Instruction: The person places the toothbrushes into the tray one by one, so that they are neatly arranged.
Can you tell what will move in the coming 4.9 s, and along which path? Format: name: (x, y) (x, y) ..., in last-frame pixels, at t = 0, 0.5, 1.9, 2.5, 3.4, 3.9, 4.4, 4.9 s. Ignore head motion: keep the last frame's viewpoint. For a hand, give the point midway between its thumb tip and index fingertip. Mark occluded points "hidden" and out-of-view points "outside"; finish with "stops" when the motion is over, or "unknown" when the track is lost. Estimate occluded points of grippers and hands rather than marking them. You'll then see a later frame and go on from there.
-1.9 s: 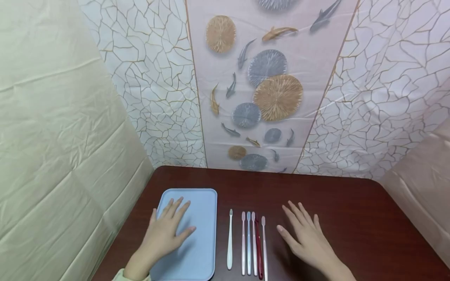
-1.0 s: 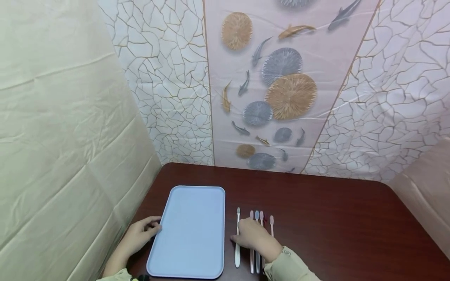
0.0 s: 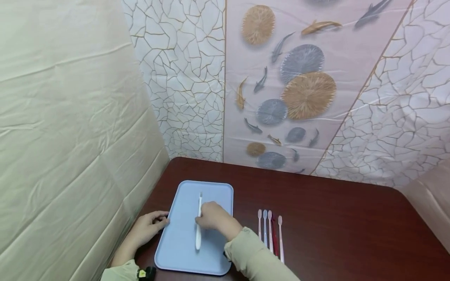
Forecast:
white toothbrush: (199, 222) (179, 220) (173, 219) stops
pink toothbrush: (259, 237) (259, 237) (260, 240) (258, 240) (257, 236) (245, 228) (208, 222) (188, 218)
right hand: (206, 219) (185, 216) (265, 236) (262, 236) (262, 234) (250, 224) (214, 218) (196, 212)

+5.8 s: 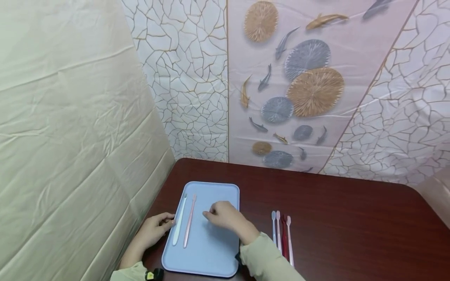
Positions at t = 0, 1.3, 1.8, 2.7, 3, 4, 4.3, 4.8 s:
light blue toothbrush: (274, 241) (273, 242) (271, 241) (266, 238) (255, 229) (213, 224) (211, 224) (208, 222)
right hand: (213, 216) (277, 243) (275, 240) (270, 237) (258, 229) (221, 219) (217, 220) (212, 220)

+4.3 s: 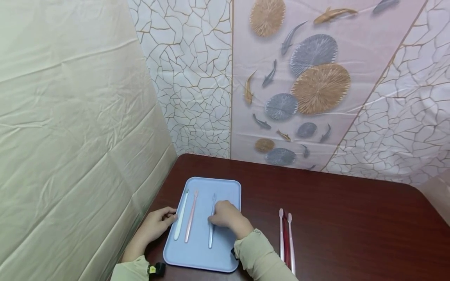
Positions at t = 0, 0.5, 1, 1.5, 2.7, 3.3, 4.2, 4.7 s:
pink toothbrush: (282, 240) (282, 240) (282, 240) (282, 240) (280, 239) (273, 238) (253, 219) (245, 213)
right hand: (219, 217) (214, 216) (217, 216) (246, 220) (283, 237) (277, 236) (258, 218) (250, 212)

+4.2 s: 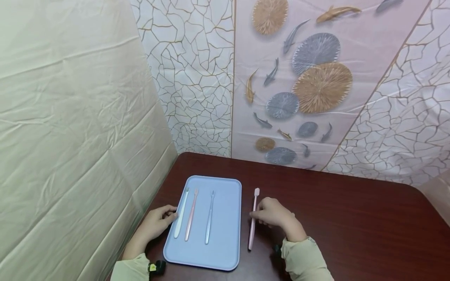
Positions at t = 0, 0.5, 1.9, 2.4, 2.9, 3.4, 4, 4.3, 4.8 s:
pink toothbrush: (253, 218) (245, 212) (219, 214) stops
dark red toothbrush: (288, 243) (288, 243) (288, 243) (288, 243) (288, 243) (288, 244) (287, 245) (282, 239) (254, 216)
right hand: (259, 217) (251, 211) (225, 209) (231, 209) (279, 220) (293, 232) (291, 230) (287, 223) (259, 205)

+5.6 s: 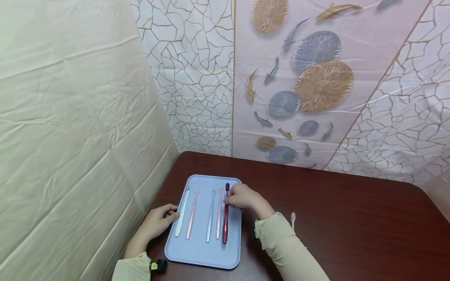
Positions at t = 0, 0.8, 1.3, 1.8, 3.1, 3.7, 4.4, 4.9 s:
pale pink toothbrush: (293, 243) (293, 243) (293, 243) (293, 243) (294, 244) (294, 244) (290, 236) (283, 225)
right hand: (232, 203) (231, 206) (229, 208) (231, 205) (298, 234) (296, 245) (292, 236) (286, 225)

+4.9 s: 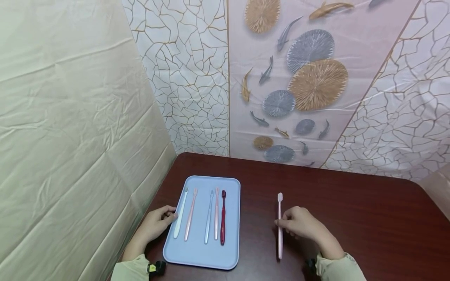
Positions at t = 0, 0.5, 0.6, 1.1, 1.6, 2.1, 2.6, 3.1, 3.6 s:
pale pink toothbrush: (280, 225) (273, 219) (272, 219) (264, 211) (243, 211) (230, 214) stops
right hand: (284, 224) (277, 218) (276, 218) (268, 211) (248, 211) (235, 212) stops

